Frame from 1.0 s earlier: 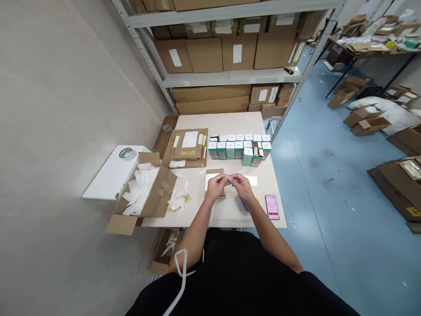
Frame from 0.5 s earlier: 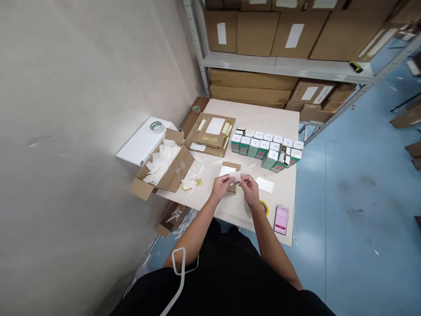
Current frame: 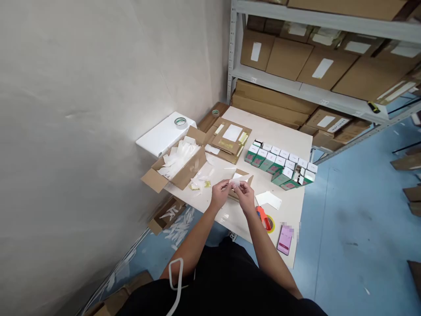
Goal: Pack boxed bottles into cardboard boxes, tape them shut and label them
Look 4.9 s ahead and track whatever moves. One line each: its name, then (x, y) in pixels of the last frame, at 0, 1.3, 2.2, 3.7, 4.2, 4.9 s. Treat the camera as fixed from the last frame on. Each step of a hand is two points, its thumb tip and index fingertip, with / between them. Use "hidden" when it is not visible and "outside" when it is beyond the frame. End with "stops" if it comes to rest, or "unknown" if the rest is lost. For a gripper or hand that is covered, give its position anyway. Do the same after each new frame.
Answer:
white shipping label: (235, 183) (49, 259) (179, 182) (242, 188) stops
left hand: (233, 183)/(233, 187) (41, 263)/(56, 260) (182, 196)/(179, 187) (235, 193)/(235, 194) (235, 193)/(235, 192) (236, 197)/(239, 189)
right hand: (234, 186)/(234, 184) (118, 217)/(123, 218) (181, 191)/(183, 196) (244, 197)/(247, 198) (244, 196)/(246, 197) (238, 199)/(240, 194)

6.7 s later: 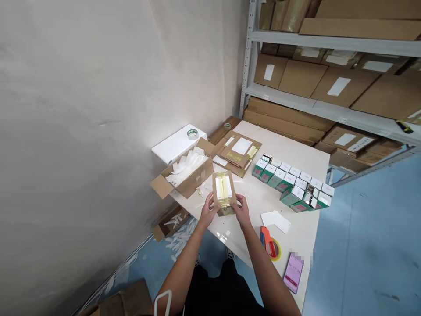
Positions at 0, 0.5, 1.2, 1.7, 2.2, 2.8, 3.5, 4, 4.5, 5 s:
small taped cardboard parcel: (224, 192) (170, 208) (136, 312) outside outside outside hidden hidden hidden hidden
orange and blue tape dispenser: (270, 244) (270, 244) (270, 244) (270, 244) (270, 244) (270, 244) (270, 244) (270, 244) (270, 244) (265, 236)
left hand: (219, 205)/(212, 192) (144, 246)/(135, 231) outside outside outside (105, 263)/(101, 251) (228, 198)/(227, 187) unknown
right hand: (231, 203)/(234, 195) (162, 231)/(164, 217) outside outside outside (131, 251)/(134, 235) (242, 202)/(251, 190) (252, 194)/(266, 187) (261, 201)/(276, 197) (267, 239)/(273, 238)

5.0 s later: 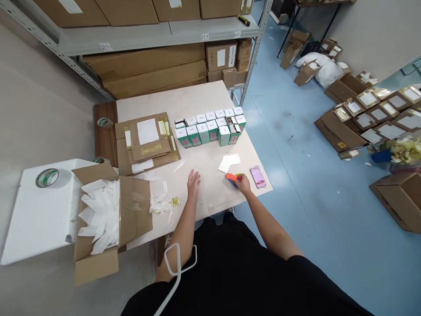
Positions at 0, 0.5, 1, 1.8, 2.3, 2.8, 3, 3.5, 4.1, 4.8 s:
orange and blue tape dispenser: (234, 179) (236, 179) (211, 177) (176, 195) (139, 184) (83, 214) (65, 220) (48, 239) (34, 235) (34, 235)
left hand: (197, 173)/(193, 169) (195, 184)/(189, 178) (197, 176)/(196, 170) (111, 194)/(125, 194) (43, 264)/outside outside outside outside (72, 224)/(69, 211) (143, 181)/(142, 172)
right hand: (236, 181)/(238, 176) (236, 186)/(237, 182) (215, 188)/(214, 182) (172, 213)/(173, 201) (124, 207)/(132, 193) (71, 238)/(68, 226) (56, 244)/(54, 236) (33, 261)/(8, 255) (125, 206)/(114, 195) (199, 166)/(198, 156)

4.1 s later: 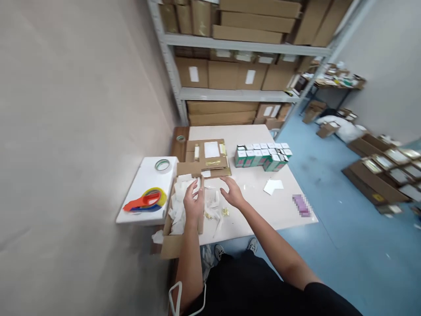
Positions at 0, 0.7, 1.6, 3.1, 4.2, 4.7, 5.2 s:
green and white bottle box: (272, 162) (272, 162) (270, 160) (246, 193) stops
left hand: (200, 188)/(197, 180) (241, 173)/(238, 167) (274, 165)/(272, 158) (246, 198)/(246, 192) (243, 183)/(238, 182) (245, 188)/(247, 185) (250, 198)/(246, 184)
right hand: (222, 189)/(218, 178) (270, 174)/(268, 167) (284, 167)/(282, 160) (260, 199)/(251, 189) (252, 198)/(248, 188) (249, 193)/(248, 190) (255, 188)/(252, 185)

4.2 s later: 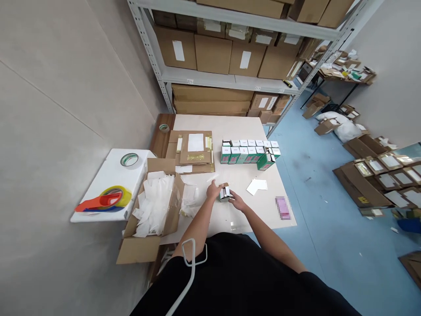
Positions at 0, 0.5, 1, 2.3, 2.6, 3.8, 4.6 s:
green and white bottle box: (224, 192) (227, 191) (227, 193) (229, 197) (236, 204) stops
light green bottle: hidden hidden (227, 192) (238, 175) (232, 184) (235, 177) (232, 181)
left hand: (222, 184)/(217, 182) (223, 189)/(226, 186) (228, 200)/(225, 185) (225, 185)/(218, 172) (239, 177)/(222, 156) (244, 172)/(216, 149) (239, 174)/(220, 153)
right hand: (229, 200)/(227, 189) (228, 194)/(228, 190) (234, 189)/(232, 186) (240, 167)/(242, 160) (238, 168)/(236, 164) (239, 195)/(241, 162) (234, 199)/(240, 165)

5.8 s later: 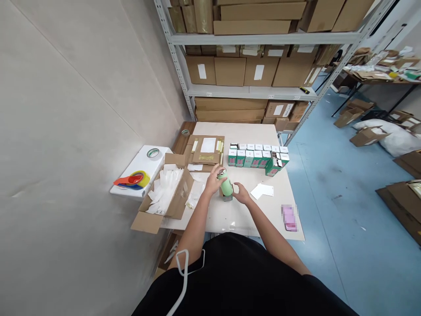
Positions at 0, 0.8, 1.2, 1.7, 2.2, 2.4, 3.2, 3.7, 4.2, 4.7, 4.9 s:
green and white bottle box: (227, 196) (226, 194) (227, 192) (226, 192) (227, 193) (227, 193) (226, 193) (227, 193) (225, 193) (217, 181) (215, 180)
left hand: (226, 177)/(226, 169) (226, 186)/(228, 180) (228, 194)/(231, 193) (220, 190)/(221, 189) (226, 195)/(225, 186) (225, 194)/(225, 186) (228, 197)/(227, 189) (226, 196)/(228, 190) (223, 198)/(226, 190) (217, 191)/(218, 179) (216, 191)/(217, 180)
right hand: (232, 194)/(232, 182) (232, 200)/(228, 188) (235, 200)/(230, 189) (235, 201)/(230, 189) (232, 204)/(227, 191) (233, 199)/(232, 190) (232, 201)/(228, 193) (232, 203)/(228, 194) (231, 204)/(227, 194) (223, 193)/(221, 180) (224, 194)/(222, 181)

